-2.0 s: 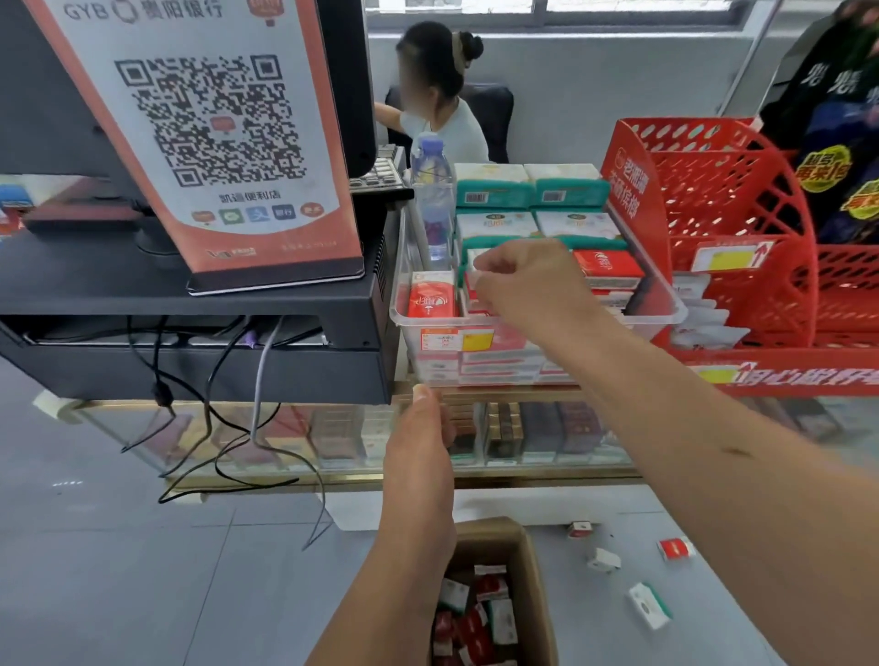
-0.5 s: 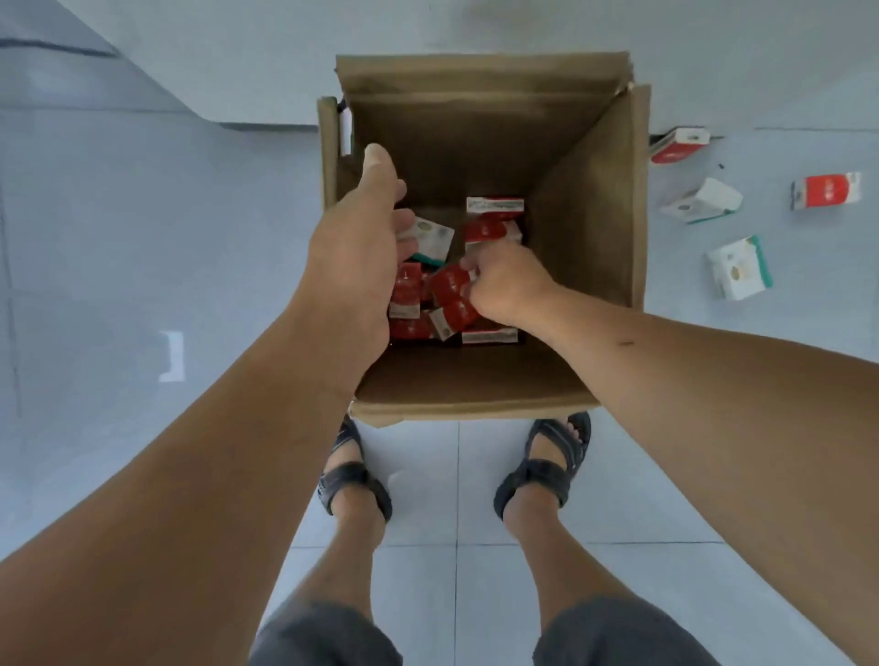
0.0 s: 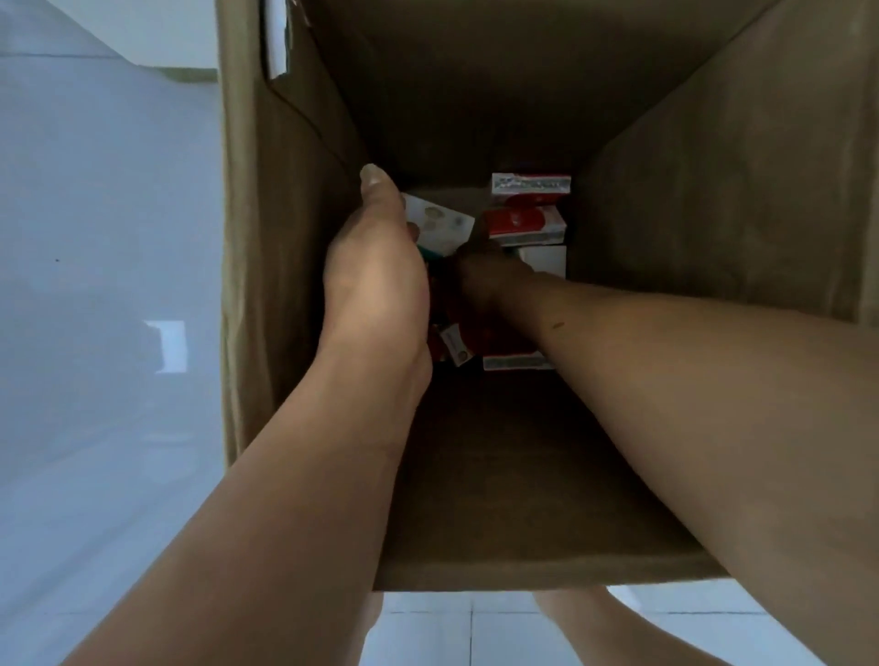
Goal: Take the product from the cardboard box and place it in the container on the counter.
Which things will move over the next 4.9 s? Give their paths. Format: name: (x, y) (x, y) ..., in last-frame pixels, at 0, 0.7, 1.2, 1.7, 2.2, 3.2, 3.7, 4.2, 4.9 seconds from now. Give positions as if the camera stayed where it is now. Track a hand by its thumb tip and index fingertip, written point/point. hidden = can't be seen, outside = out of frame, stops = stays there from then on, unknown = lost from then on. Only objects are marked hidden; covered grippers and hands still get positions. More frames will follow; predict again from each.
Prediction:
red and white tissue pack: (450, 284) (476, 274) hidden hidden hidden hidden hidden hidden hidden
left hand: (378, 171)/(398, 207) (330, 26)/(417, 120) unknown
right hand: (440, 291)/(448, 263) (511, 276)/(502, 237) unknown

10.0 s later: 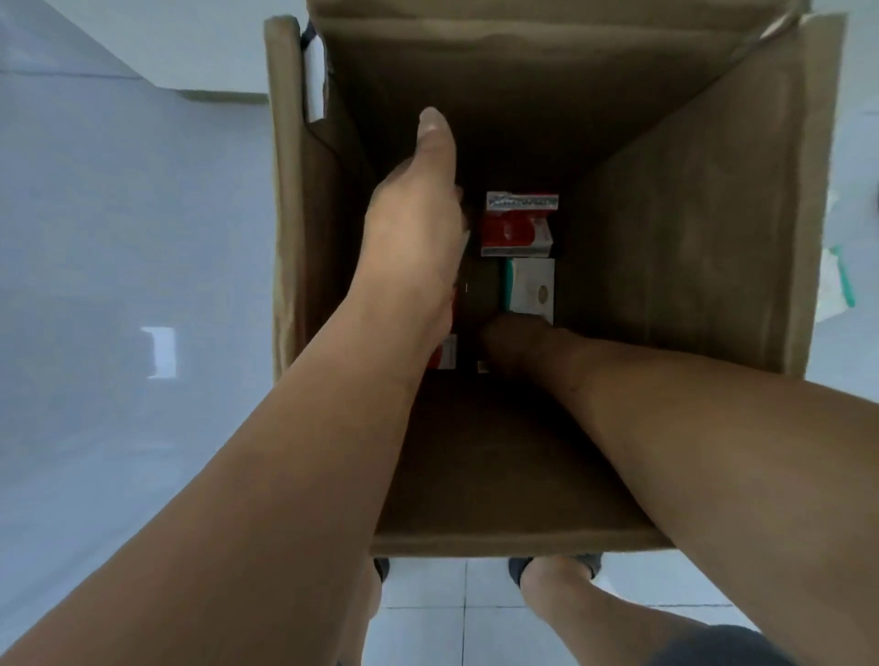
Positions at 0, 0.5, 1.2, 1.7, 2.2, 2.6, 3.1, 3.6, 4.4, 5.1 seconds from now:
red and white tissue pack: (486, 367) (515, 364) (680, 349) hidden hidden hidden hidden hidden hidden hidden
left hand: (436, 119)/(464, 155) (422, 134)/(438, 167) unknown
right hand: (492, 361)/(485, 344) (488, 353)/(484, 342) (654, 315)/(600, 195) unknown

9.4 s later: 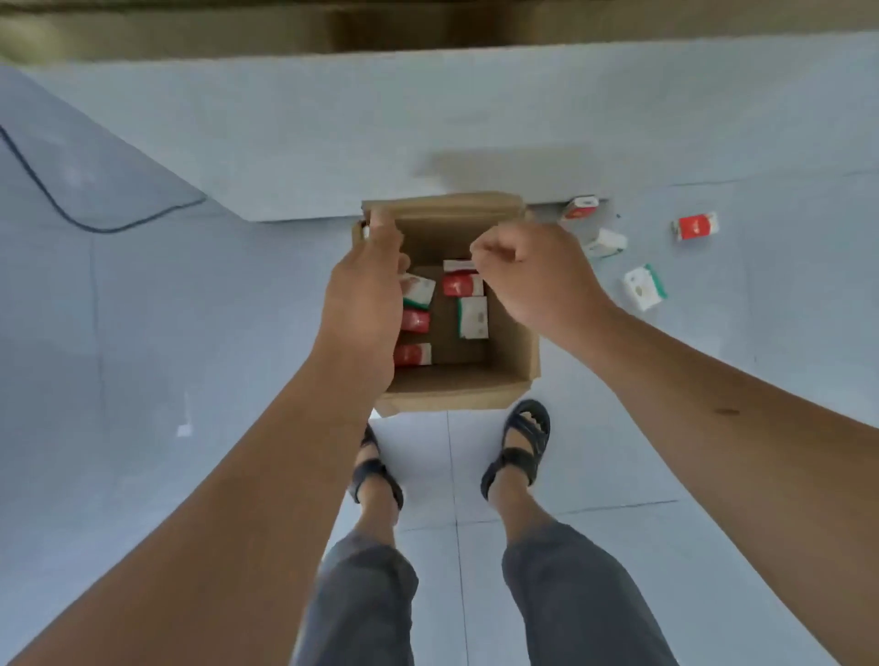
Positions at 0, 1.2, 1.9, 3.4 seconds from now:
red and white tissue pack: (415, 321) (418, 317) (435, 304) hidden
left hand: (377, 208)/(410, 235) (394, 261)/(409, 267) (385, 242)/(406, 248) unknown
right hand: (484, 242)/(472, 259) (415, 309)/(426, 303) (432, 304)/(442, 281) unknown

